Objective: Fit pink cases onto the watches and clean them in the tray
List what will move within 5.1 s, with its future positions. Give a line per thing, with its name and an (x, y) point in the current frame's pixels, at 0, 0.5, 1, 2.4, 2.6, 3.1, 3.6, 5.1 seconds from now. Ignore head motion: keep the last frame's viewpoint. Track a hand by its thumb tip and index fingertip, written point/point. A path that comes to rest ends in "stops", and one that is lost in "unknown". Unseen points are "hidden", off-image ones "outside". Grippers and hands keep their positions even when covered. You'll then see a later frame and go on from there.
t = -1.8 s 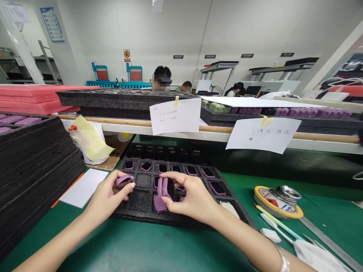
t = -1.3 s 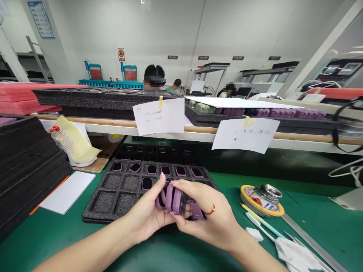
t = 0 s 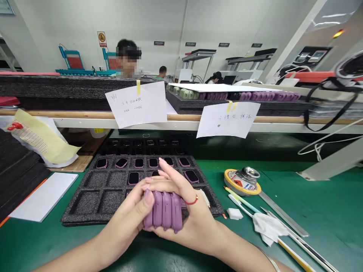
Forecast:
stack of purple watches: (163, 210) (159, 213) (155, 208) (153, 212) (154, 213) (154, 213) (165, 219) (166, 218)
left hand: (157, 191)/(165, 180) (183, 239)/(161, 173) (179, 222)/(163, 176) (177, 232)/(159, 185) (180, 234)/(161, 187) (180, 231)/(154, 176) (146, 184)/(161, 176) (185, 271)/(157, 171)
right hand: (147, 222)/(160, 161) (147, 226)/(166, 158) (147, 222)/(163, 159) (165, 200)/(141, 191) (172, 193)/(141, 186) (148, 237)/(149, 176) (145, 244)/(163, 167) (145, 252)/(168, 156)

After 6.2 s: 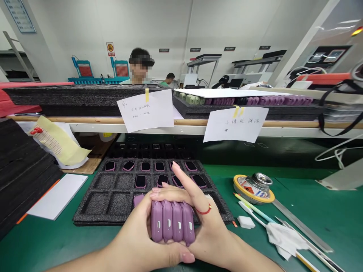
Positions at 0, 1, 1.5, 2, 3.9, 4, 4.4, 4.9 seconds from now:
stack of purple watches: (172, 221) (173, 219) (167, 219) (166, 211) hidden (161, 203) (167, 209) (167, 208)
orange pry stick: (234, 224) (234, 224) (234, 224) (234, 224) (297, 180) (292, 178) (242, 193) (201, 219)
left hand: (198, 258)/(179, 198) (170, 212)/(175, 188) (181, 218)/(176, 193) (187, 229)/(169, 188) unknown
right hand: (156, 244)/(171, 170) (160, 233)/(176, 165) (158, 230)/(169, 171) (155, 228)/(169, 167) (286, 168)/(280, 168) (281, 169)/(278, 170) (232, 185)/(221, 194) (180, 213)/(175, 217)

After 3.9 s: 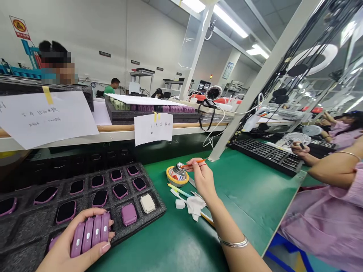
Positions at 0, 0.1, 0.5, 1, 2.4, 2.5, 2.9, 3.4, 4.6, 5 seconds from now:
stack of purple watches: hidden (90, 235) (98, 239) (98, 239) (98, 241) (98, 241) (92, 244) outside outside outside
orange pry stick: (195, 165) (193, 164) (162, 189) (125, 237) (120, 241) (122, 243) (174, 205) hidden (145, 226) (145, 226)
right hand: (189, 158)/(187, 158) (187, 160)/(186, 161) (156, 185)/(152, 195) (106, 241)/(100, 249) (104, 243)/(104, 259) (109, 239)/(107, 255) (170, 199)/(163, 198) (111, 214)/(97, 196) outside/(84, 191) outside/(61, 210)

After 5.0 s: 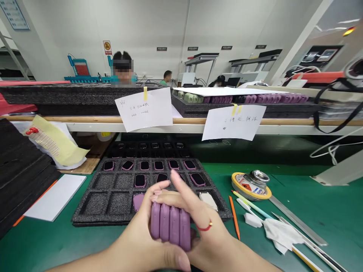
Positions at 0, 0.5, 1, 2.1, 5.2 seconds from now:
stack of purple watches: (170, 225) (160, 217) (161, 217) (155, 217) hidden
left hand: (190, 260)/(170, 184) (161, 201)/(175, 206) (158, 206)/(175, 205) (156, 206)/(169, 196) unknown
right hand: (157, 241)/(171, 174) (167, 241)/(176, 223) (199, 203)/(201, 210) (164, 252)/(153, 219) unknown

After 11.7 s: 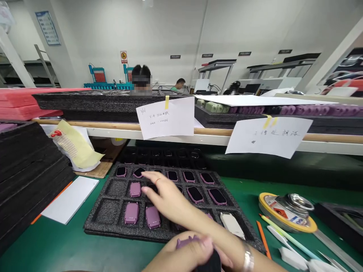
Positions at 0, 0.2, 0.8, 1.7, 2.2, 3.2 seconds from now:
stack of purple watches: (196, 253) (188, 232) (183, 215) (186, 223) (185, 222) (175, 211)
left hand: (209, 229)/(227, 265) (187, 197)/(204, 220) (180, 188)/(196, 210) (182, 191)/(203, 211) (180, 190)/(201, 210) (188, 204)/(179, 209)
right hand: (144, 187)/(141, 174) (194, 183)/(190, 187) (195, 216)/(199, 222) (216, 215)/(220, 194) (202, 251)/(185, 244) (187, 233)/(187, 189)

